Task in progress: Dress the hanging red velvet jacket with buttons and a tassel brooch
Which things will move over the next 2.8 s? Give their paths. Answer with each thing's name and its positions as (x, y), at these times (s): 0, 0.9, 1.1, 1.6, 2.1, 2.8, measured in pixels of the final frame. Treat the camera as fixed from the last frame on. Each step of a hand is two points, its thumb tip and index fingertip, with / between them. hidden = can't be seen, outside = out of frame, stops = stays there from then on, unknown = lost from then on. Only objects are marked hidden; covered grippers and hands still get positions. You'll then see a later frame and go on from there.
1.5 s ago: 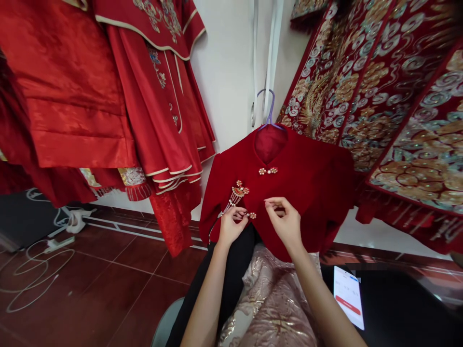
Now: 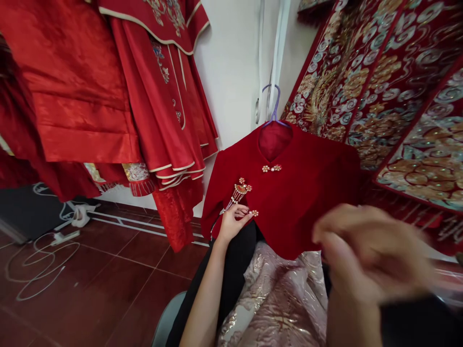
left hand: (252, 215)/(248, 210) (251, 210)/(248, 209) (243, 193)/(244, 194) (242, 184)/(245, 184) (245, 182)/(249, 184) (274, 172)/(275, 171)
right hand: (292, 218)/(302, 230) (254, 217)/(256, 212) (259, 218)/(260, 214) (265, 216)/(267, 215) (267, 215)/(269, 214) (276, 213)/(278, 211)

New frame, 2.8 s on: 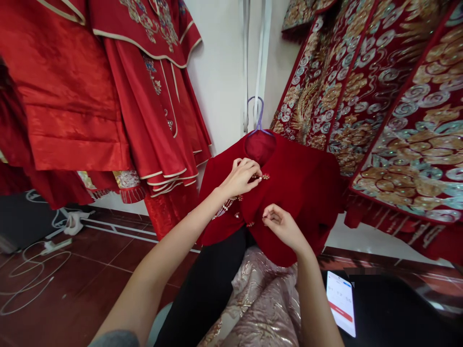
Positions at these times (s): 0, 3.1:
red velvet jacket: (273, 193) (210, 210)
pale pink brocade dress: (262, 301) (272, 262)
left hand: (261, 179)/(262, 178) (217, 160)/(215, 162)

